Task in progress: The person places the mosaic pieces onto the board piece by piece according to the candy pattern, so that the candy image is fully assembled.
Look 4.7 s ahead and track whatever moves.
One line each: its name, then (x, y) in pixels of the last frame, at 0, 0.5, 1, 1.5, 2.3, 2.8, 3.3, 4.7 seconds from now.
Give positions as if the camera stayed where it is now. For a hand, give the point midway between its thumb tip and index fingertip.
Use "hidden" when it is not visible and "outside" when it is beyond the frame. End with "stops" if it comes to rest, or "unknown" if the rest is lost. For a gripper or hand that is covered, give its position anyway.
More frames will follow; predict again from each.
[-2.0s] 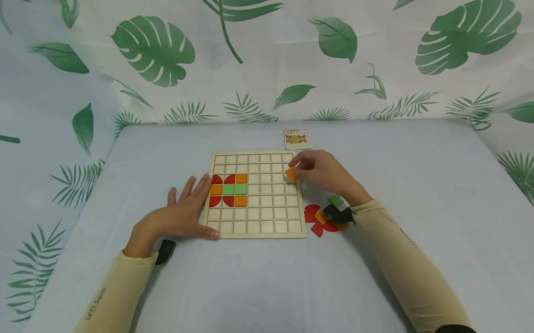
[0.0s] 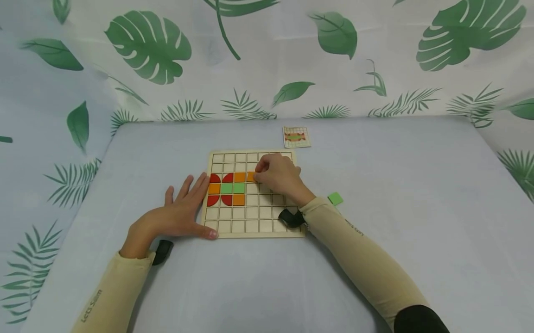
light green square tile: (335, 199) (335, 199) (335, 199) (335, 199) (335, 199) (332, 194) (326, 184) (276, 181)
right hand: (265, 175) (264, 178) (264, 175) (271, 181) (323, 173) (331, 179) (332, 181) (287, 178)

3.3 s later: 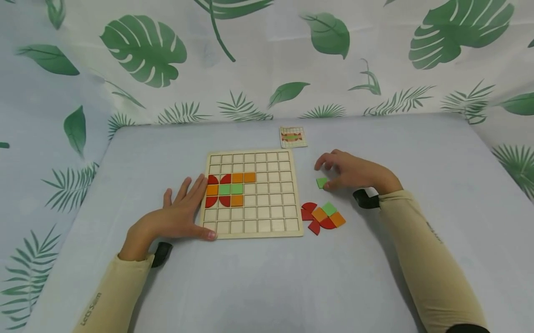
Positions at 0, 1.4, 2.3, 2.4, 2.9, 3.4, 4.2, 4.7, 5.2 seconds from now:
light green square tile: (323, 183) (273, 181) (253, 186) stops
right hand: (329, 180) (284, 178) (265, 183) (264, 183) (262, 186) (261, 187) (271, 190) (288, 189) (309, 200)

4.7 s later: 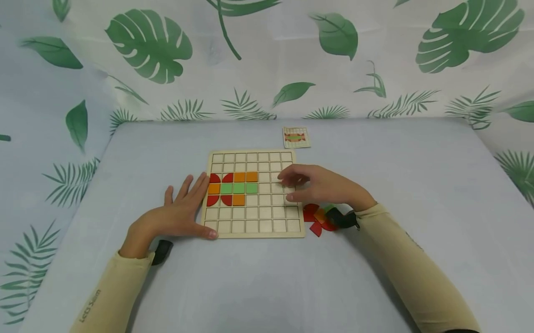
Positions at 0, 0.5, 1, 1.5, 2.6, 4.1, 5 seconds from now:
orange square tile: (320, 216) (320, 216) (320, 216) (322, 213) (320, 191) (271, 189) (259, 197)
right hand: (291, 190) (312, 201) (315, 202) (323, 200) (327, 193) (282, 188) (272, 195)

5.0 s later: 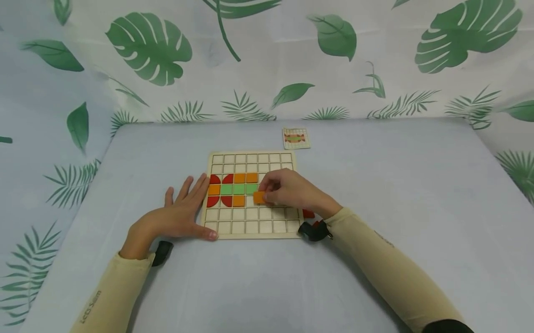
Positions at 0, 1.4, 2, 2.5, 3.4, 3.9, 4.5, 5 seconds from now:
red quarter-circle tile: (310, 198) (310, 198) (308, 197) (307, 197) (307, 193) (304, 184) (282, 170) (268, 176)
right hand: (271, 196) (263, 200) (276, 197) (309, 192) (317, 194) (313, 181) (294, 169) (283, 175)

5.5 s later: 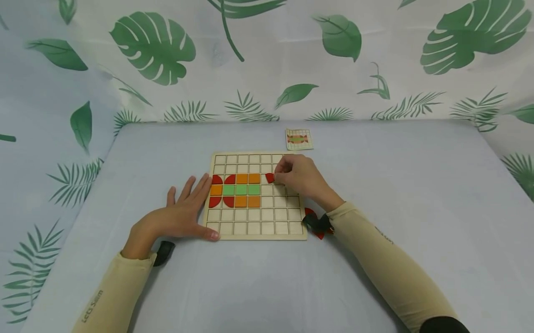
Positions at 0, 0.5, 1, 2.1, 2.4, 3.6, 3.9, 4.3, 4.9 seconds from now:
light green square tile: (338, 211) (338, 211) (338, 211) (338, 211) (338, 211) (338, 211) (338, 209) (336, 207) (331, 201)
right hand: (286, 176) (280, 176) (279, 177) (305, 181) (307, 186) (335, 206) (337, 203) stops

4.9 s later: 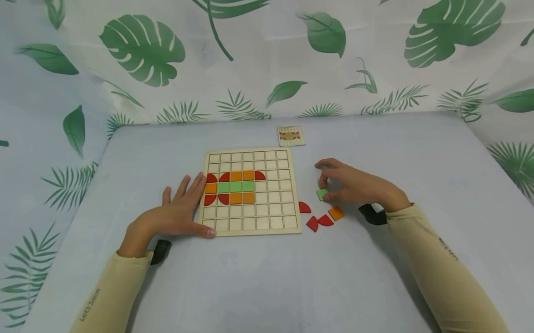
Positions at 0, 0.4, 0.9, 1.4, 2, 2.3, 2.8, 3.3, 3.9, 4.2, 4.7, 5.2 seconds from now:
light green square tile: (323, 194) (322, 191) (316, 182) (308, 178) (284, 163) (270, 166) (263, 179) (261, 184) stops
right hand: (331, 196) (330, 194) (326, 184) (317, 176) (297, 164) (283, 165) (276, 178) (274, 181) (272, 183) (272, 182) (270, 180) (276, 181)

